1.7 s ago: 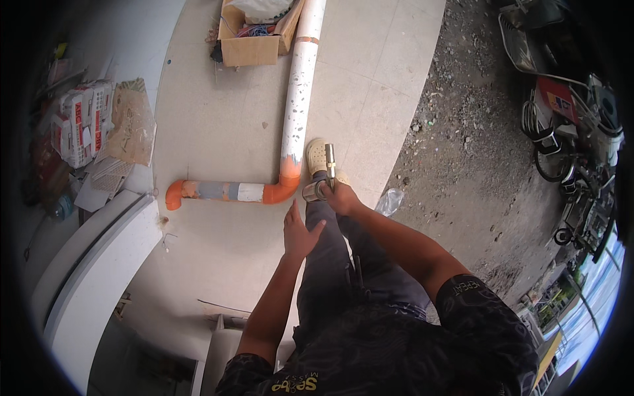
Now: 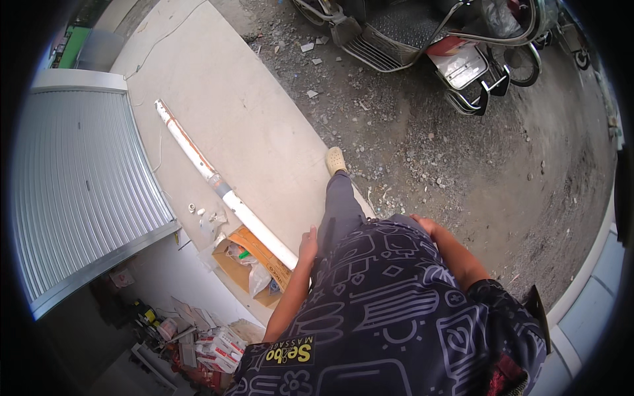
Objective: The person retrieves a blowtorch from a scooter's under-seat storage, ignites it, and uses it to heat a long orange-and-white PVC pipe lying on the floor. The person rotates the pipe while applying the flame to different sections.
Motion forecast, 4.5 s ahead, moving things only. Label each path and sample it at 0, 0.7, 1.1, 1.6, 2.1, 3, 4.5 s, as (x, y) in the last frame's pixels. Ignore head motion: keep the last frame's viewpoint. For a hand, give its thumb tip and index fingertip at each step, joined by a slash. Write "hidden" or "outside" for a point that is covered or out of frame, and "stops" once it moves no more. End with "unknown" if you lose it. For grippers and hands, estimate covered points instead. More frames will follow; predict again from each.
left hand: (312, 227)/(312, 235) (333, 75)/(325, 79) outside outside outside stops
right hand: (411, 218)/(410, 218) (411, 83)/(412, 92) (411, 59)/(413, 64) (399, 10)/(402, 13) (404, 1)/outside (402, 0)/(401, 2) (399, 2)/outside

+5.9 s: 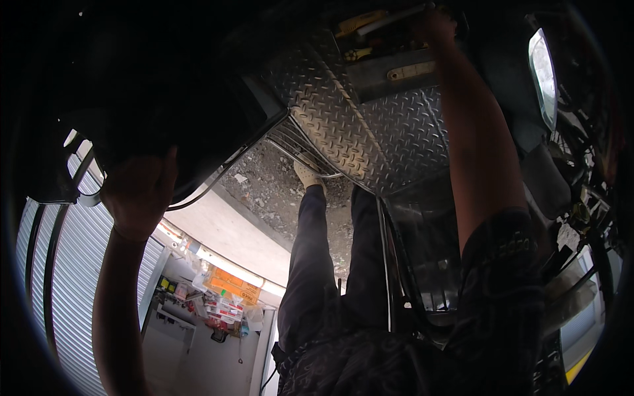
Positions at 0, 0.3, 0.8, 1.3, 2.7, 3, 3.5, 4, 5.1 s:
blowtorch on gas canister: hidden hidden hidden (294, 295) (294, 295) (294, 295) (294, 295) (296, 295) (324, 311)
dark-handled screwdriver: hidden hidden hidden (318, 238) (276, 313) (311, 345) (333, 339) (312, 321) (328, 324)
left hand: (170, 153)/(159, 177) (168, 154)/(158, 176) (164, 146)/(161, 143) unknown
right hand: (412, 19)/(429, 10) (402, 17)/(437, 2) (419, 60)/(431, 60) (314, 250)/(327, 234) (284, 315)/(281, 310) (311, 348)/(306, 345) (293, 304)/(296, 300) (293, 299)/(293, 296) (321, 316)/(319, 313)

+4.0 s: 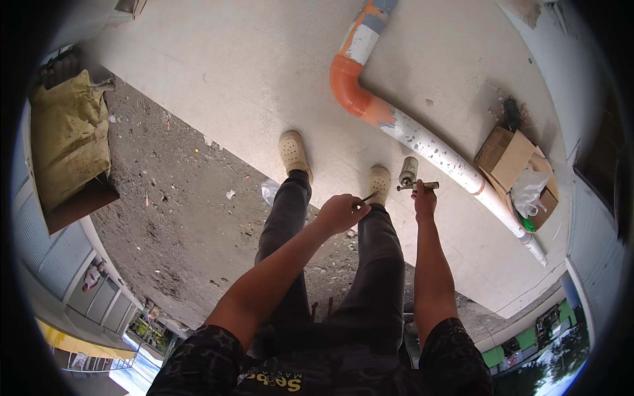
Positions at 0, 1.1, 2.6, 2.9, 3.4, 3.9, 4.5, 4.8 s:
blowtorch on gas canister: (409, 175) (314, 136) (312, 129) (316, 77) (307, 7) (309, 11) (317, 15) (317, 15)
dark-handled screwdriver: (364, 201) (294, 183) (287, 141) (297, 85) (288, 19) (294, 10) (277, 14) (277, 8)
left hand: (367, 209)/(361, 209) (304, 194)/(305, 205) (301, 151)/(287, 135) (307, 91)/(302, 86) (295, 27)/(295, 18) (297, 18)/(295, 13) (285, 21)/(280, 19) (297, 14)/(272, 25)
right hand: (419, 180)/(417, 185) (315, 127)/(327, 130) (325, 120)/(329, 135) (337, 63)/(330, 78) outside/(315, 16) (315, 1)/(313, 18) (340, 102)/(338, 108) (384, 161)/(374, 166)

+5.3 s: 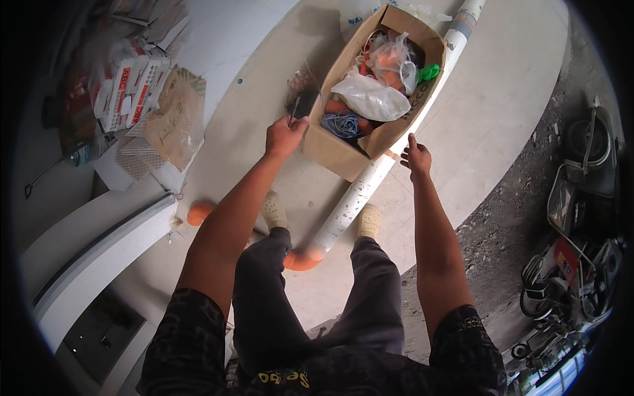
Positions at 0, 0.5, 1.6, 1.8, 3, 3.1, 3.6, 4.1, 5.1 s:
dark-handled screwdriver: (292, 116) (340, 78) hidden hidden outside outside (178, 25) outside outside
open cardboard box of supplies: (374, 94) (383, 98) (175, 92) (172, 92) (196, 101) stops
white plastic bag with blue print: (359, 16) (359, 16) (359, 16) (359, 16) outside outside (177, 24) (191, 31) hidden
translucent plastic bag: (428, 12) (428, 12) (428, 12) (428, 12) outside outside (202, 6) (167, 28) hidden
left hand: (308, 122)/(295, 129) (337, 81)/(332, 82) (166, 130)/(165, 132) (163, 125)/(162, 131) outside outside (180, 24)/(178, 30) (186, 40)/(185, 50) outside
right hand: (408, 135)/(409, 146) (415, 139)/(427, 138) (179, 62)/(184, 62) (197, 82)/(203, 80) outside outside (221, 17)/(227, 20) (243, 29)/(249, 34) (395, 2)/outside

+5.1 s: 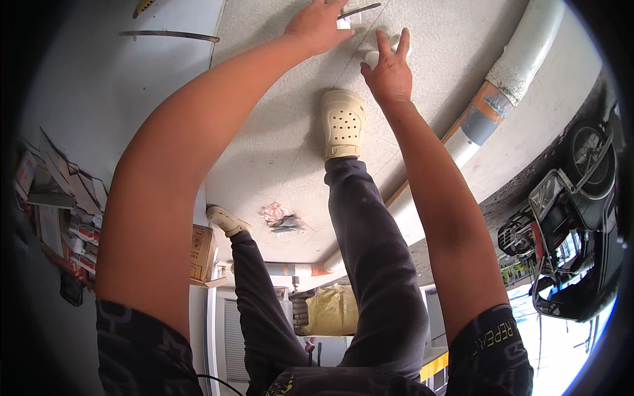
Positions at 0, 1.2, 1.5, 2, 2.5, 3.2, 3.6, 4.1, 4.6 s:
dark-handled screwdriver: (352, 13) (167, 228) (177, 224) (201, 215) (211, 258) (236, 335) (289, 349) (308, 335) (280, 334)
small white pipe fitting: (344, 22) (162, 231) hidden hidden hidden hidden hidden hidden hidden
small white pipe fitting: (371, 57) (150, 227) hidden hidden hidden hidden hidden hidden hidden
small white pipe fitting: (394, 45) (142, 225) hidden hidden hidden hidden hidden hidden hidden
left hand: (348, 30)/(338, 6) (157, 228)/(165, 224) (152, 221)/(165, 218) (194, 214)/(198, 210) (200, 256)/(200, 245) (302, 348)/(306, 329) (336, 343)/(341, 335) (303, 338)/(303, 330) (283, 339)/(285, 332)
right hand: (366, 65)/(381, 33) (150, 223)/(141, 209) (157, 207)/(148, 201) (159, 212)/(156, 207) (191, 258)/(193, 249) (251, 340)/(247, 334) (299, 351)/(292, 342) (312, 349)/(309, 342) (290, 347)/(286, 343)

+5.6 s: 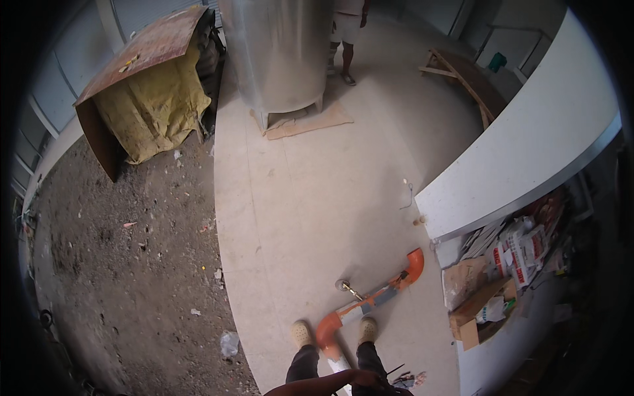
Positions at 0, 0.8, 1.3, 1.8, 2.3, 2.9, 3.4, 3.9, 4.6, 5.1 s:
dark-handled screwdriver: (388, 374) (375, 390) outside (355, 339) (368, 317) (362, 338) stops
small blue lighter: hidden hidden hidden hidden hidden hidden (374, 327) (363, 332) (367, 325) (376, 307)
left hand: (382, 390)/(386, 387) outside outside (358, 348)/(347, 348) (364, 328)/(363, 324) (327, 301)/(321, 293) (344, 290)/(344, 279) (345, 292)/(332, 282) (315, 317)/(304, 307) (322, 334)/(317, 324)
right hand: (397, 391)/(401, 383) outside/(393, 394) (428, 391)/(427, 388) (391, 340)/(393, 338) (363, 316)/(361, 317) (365, 339)/(364, 337) (371, 329)/(371, 327) (362, 335)/(362, 333) (367, 327)/(366, 322) (377, 310)/(377, 296)

